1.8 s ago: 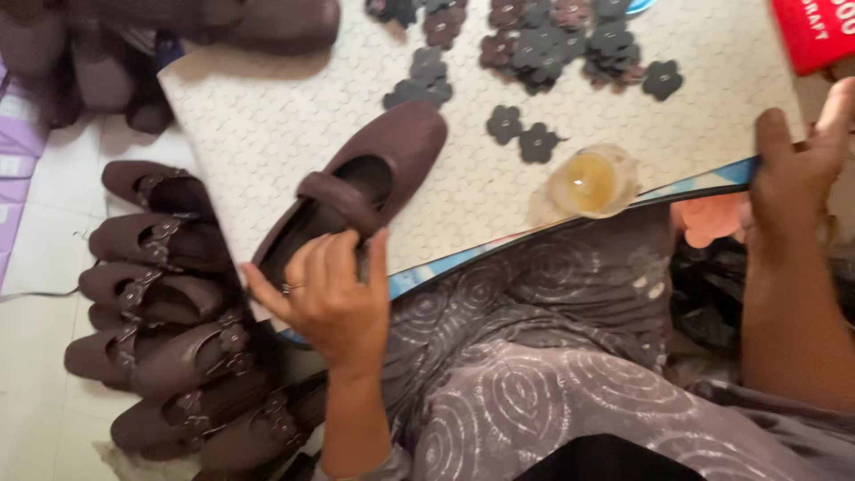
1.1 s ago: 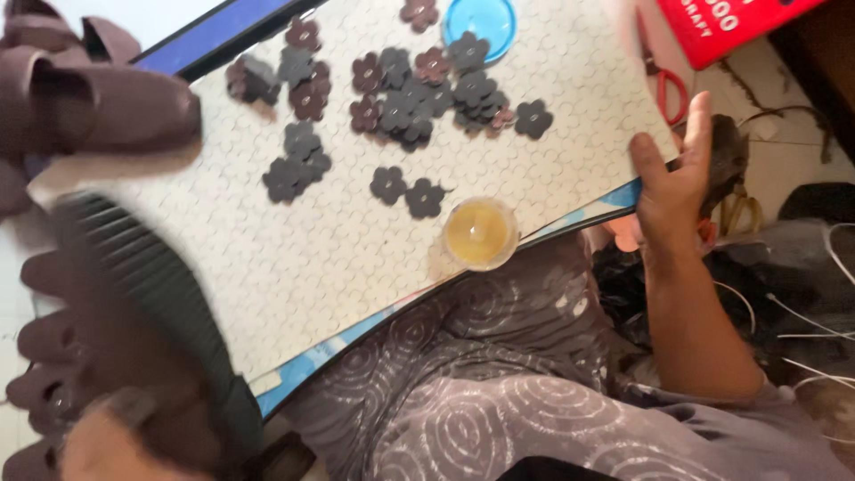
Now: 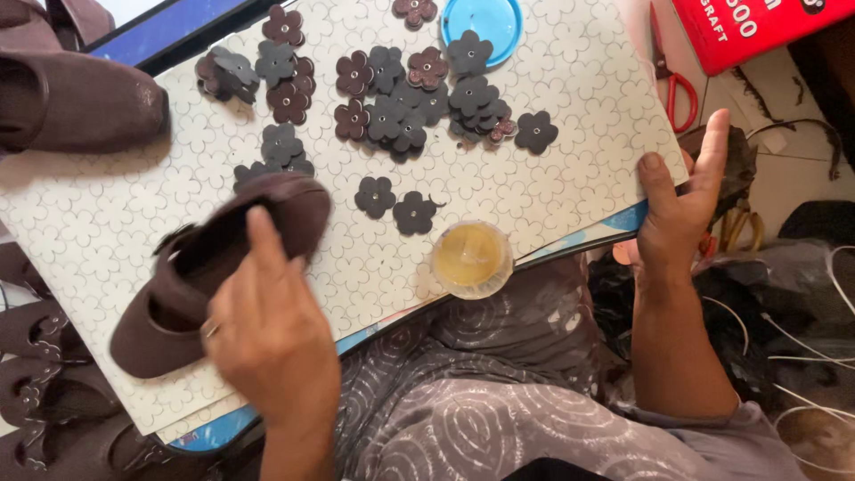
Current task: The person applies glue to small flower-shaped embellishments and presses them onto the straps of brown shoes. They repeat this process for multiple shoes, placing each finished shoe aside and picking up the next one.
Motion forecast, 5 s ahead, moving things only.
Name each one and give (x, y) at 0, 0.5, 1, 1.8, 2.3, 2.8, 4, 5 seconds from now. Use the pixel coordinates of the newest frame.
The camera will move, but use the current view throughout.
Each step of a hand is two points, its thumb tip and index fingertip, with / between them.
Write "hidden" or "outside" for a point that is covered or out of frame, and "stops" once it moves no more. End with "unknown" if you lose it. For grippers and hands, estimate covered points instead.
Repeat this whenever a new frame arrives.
brown strap shoe: (218, 274) (175, 328) stops
leather flower embellishment: (414, 214) (414, 214) (414, 214) (381, 270) (388, 287) (395, 289) (385, 369) hidden
small clear glue cup: (472, 259) (472, 259) (472, 259) (472, 259) (459, 255) (446, 227) stops
left hand: (297, 265)/(251, 224) (271, 288)/(224, 252) (407, 225)/(382, 181) (379, 282)/(367, 258) (382, 295)/(371, 268) (382, 309)/(361, 261) (364, 383)/(336, 325) (282, 381)/(263, 354)
right hand: (647, 157)/(720, 121) (647, 157)/(719, 124) (618, 186)/(659, 152) (434, 314)/(467, 246) (470, 288)/(483, 279) (448, 327)/(473, 304) (422, 384)/(381, 390) (353, 367)/(323, 349)

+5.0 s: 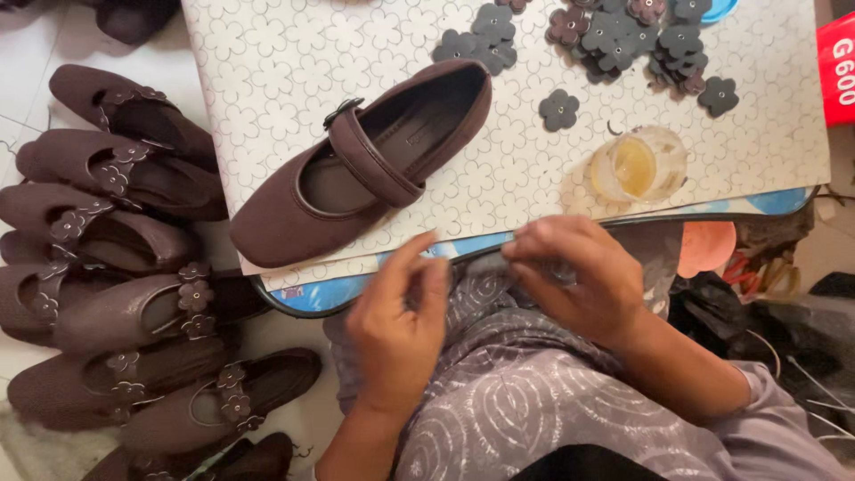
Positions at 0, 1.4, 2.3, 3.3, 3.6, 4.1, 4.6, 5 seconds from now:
brown strap shoe: (361, 164) (399, 220) (398, 220) (409, 211) (410, 213) (415, 243) (416, 251) (393, 216)
leather flower embellishment: hidden (457, 261) (442, 248) (438, 240) (442, 248) (442, 289) (404, 263) (377, 244)
left hand: (442, 262)/(424, 233) (466, 305)/(408, 253) (446, 251)/(416, 255) (444, 241)/(410, 251) (443, 247)/(410, 257) (452, 293)/(421, 290) (428, 303)/(414, 318) (437, 264)/(396, 267)
right hand: (517, 268)/(536, 223) (484, 253)/(486, 166) (472, 249)/(484, 155) (462, 248)/(483, 158) (510, 231)/(529, 137) (515, 275)/(540, 195) (526, 313)/(549, 245) (690, 231)/(823, 162)

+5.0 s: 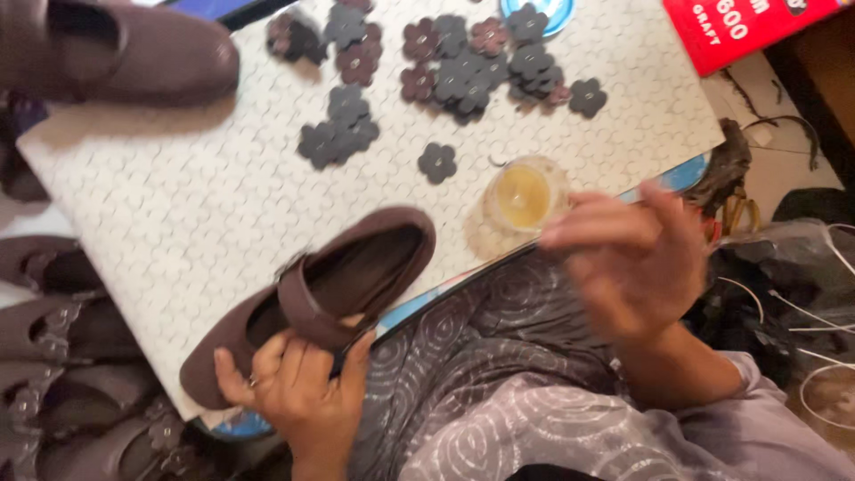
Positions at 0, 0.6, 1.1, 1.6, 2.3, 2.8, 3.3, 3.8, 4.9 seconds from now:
brown strap shoe: (311, 305) (244, 283) stops
leather flower embellishment: (305, 336) (269, 319) (292, 310) stops
leather flower embellishment: (588, 96) (594, 101) (624, 187) (461, 299) (431, 273) (466, 293) (460, 315) stops
left hand: (375, 332)/(336, 347) (268, 323)/(236, 290) (450, 340)/(406, 310) (471, 302)/(465, 288) (434, 280)/(412, 247) (450, 303)/(434, 260) (449, 321)/(430, 275) (442, 327)/(423, 281) (435, 326)/(424, 287)
right hand: (579, 248)/(653, 168) (594, 118)/(647, 12) (638, 201)/(745, 104) (521, 251)/(539, 193) (535, 273)/(556, 221) (521, 315)/(499, 300) (505, 322)/(475, 317) (495, 325)/(464, 325) (519, 234)/(539, 193)

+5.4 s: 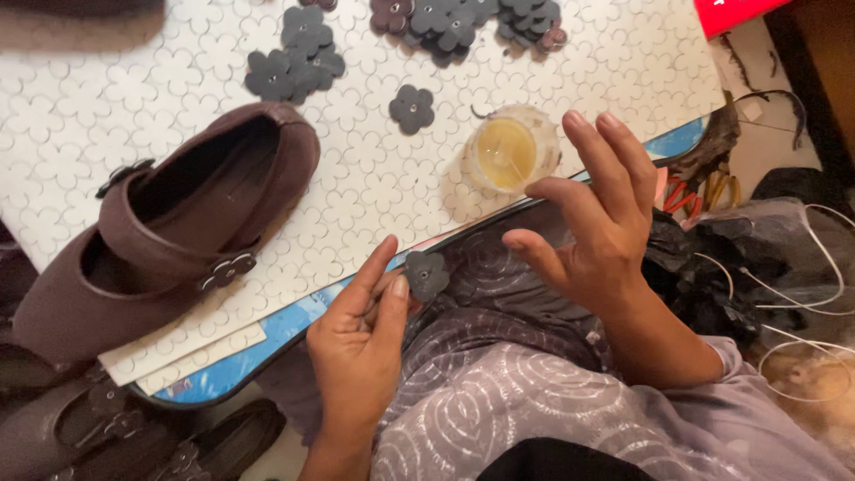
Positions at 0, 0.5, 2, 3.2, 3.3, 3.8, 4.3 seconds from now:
brown strap shoe: (168, 232) (168, 232) (128, 247) (148, 232) (151, 231) (153, 231) (169, 230)
leather flower embellishment: (227, 271) (227, 271) (194, 277) (223, 250) (225, 248) (234, 260) (249, 263)
leather flower embellishment: (426, 274) (428, 275) (178, 247) (177, 218) (174, 219) (199, 237) (207, 232)
left hand: (403, 284)/(387, 241) (403, 286)/(385, 243) (91, 268)/(26, 201) (155, 233)/(28, 159) (159, 231)/(26, 159) (180, 246)/(34, 183) (208, 226)/(74, 168)
right hand: (504, 231)/(542, 186) (462, 287)/(436, 274) (194, 226)/(96, 102) (197, 205)/(128, 84) (174, 210)/(92, 87) (263, 252)/(203, 126) (441, 297)/(435, 213)

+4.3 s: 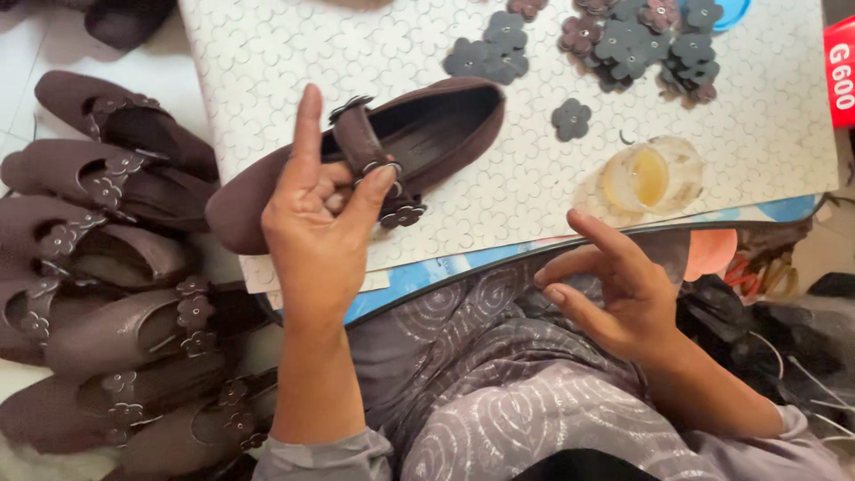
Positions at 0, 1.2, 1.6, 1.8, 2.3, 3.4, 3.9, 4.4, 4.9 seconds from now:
brown strap shoe: (355, 166) (388, 172) stops
leather flower embellishment: (403, 215) (431, 220) stops
leather flower embellishment: (383, 176) (408, 194) stops
leather flower embellishment: (568, 124) (568, 124) (575, 138) (567, 210) (570, 268) (525, 272) (535, 258) (557, 271) (552, 275)
left hand: (390, 171)/(310, 91) (581, 137)/(583, 97) (586, 136)/(586, 125) (576, 206)/(554, 155) (563, 275)/(530, 196) (525, 272)/(488, 205) (536, 265)/(496, 199) (550, 275)/(516, 205) (542, 279)/(502, 207)
right hand: (553, 294)/(579, 214) (641, 232)/(674, 188) (667, 269)/(684, 235) (677, 289)/(671, 259) (613, 288)/(608, 261) (617, 232)/(659, 184) (644, 271)/(683, 236) (606, 299)/(603, 278) (606, 281)/(603, 262)

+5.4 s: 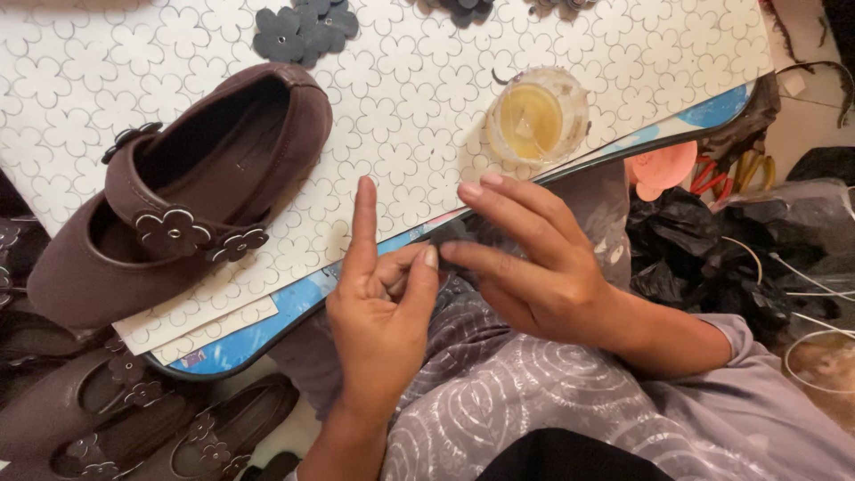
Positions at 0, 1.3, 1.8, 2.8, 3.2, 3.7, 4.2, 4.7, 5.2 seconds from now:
brown strap shoe: (180, 198) (180, 198) (193, 174) (197, 239) (204, 233) (210, 228) (203, 225) (193, 216) (193, 212)
leather flower embellishment: (239, 244) (239, 244) (246, 213) hidden hidden hidden hidden hidden hidden
leather flower embellishment: (174, 234) (174, 234) (191, 195) (192, 206) (208, 204) (216, 204) (203, 194) (172, 170) (172, 172)
leather flower embellishment: (448, 249) hidden (478, 246) (253, 263) (255, 260) (255, 251) (239, 242) (225, 222) (217, 224)
left hand: (428, 255)/(360, 184) (402, 196)/(411, 217) (124, 145)/(66, 116) (187, 274)/(153, 204) (210, 266)/(161, 205) (259, 264)/(174, 196) (241, 245)/(166, 181) (217, 222)/(166, 163) (208, 222)/(162, 160)
right hand: (484, 261)/(457, 246) (626, 172)/(659, 109) (504, 243)/(478, 190) (280, 249)/(248, 138) (289, 244)/(253, 132) (288, 247)/(263, 135) (279, 240)/(242, 133) (271, 227)/(217, 105) (256, 232)/(213, 126)

